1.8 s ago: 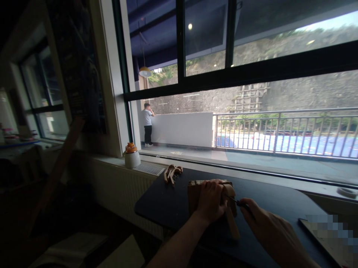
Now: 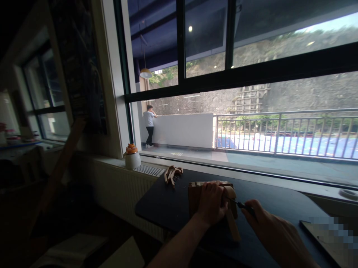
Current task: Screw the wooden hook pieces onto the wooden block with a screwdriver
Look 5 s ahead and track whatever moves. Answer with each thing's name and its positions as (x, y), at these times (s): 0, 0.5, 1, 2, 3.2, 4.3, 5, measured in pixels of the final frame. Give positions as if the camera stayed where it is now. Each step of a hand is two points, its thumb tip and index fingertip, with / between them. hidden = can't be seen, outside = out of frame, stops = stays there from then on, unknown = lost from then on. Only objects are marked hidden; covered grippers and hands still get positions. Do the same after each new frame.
right hand: (246, 211)/(248, 212) (254, 213)/(246, 209) (248, 209)/(250, 214) (252, 211)/(251, 217) (251, 213)/(246, 216) (249, 211)/(248, 215) (247, 211)/(251, 217)

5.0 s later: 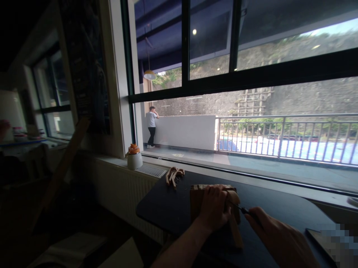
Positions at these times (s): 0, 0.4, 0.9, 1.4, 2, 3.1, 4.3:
right hand: (251, 216)/(254, 223) (254, 220)/(248, 212) (256, 220)/(254, 223) (258, 223)/(251, 215) (256, 219)/(259, 229) (256, 218)/(256, 226) (259, 220)/(251, 218)

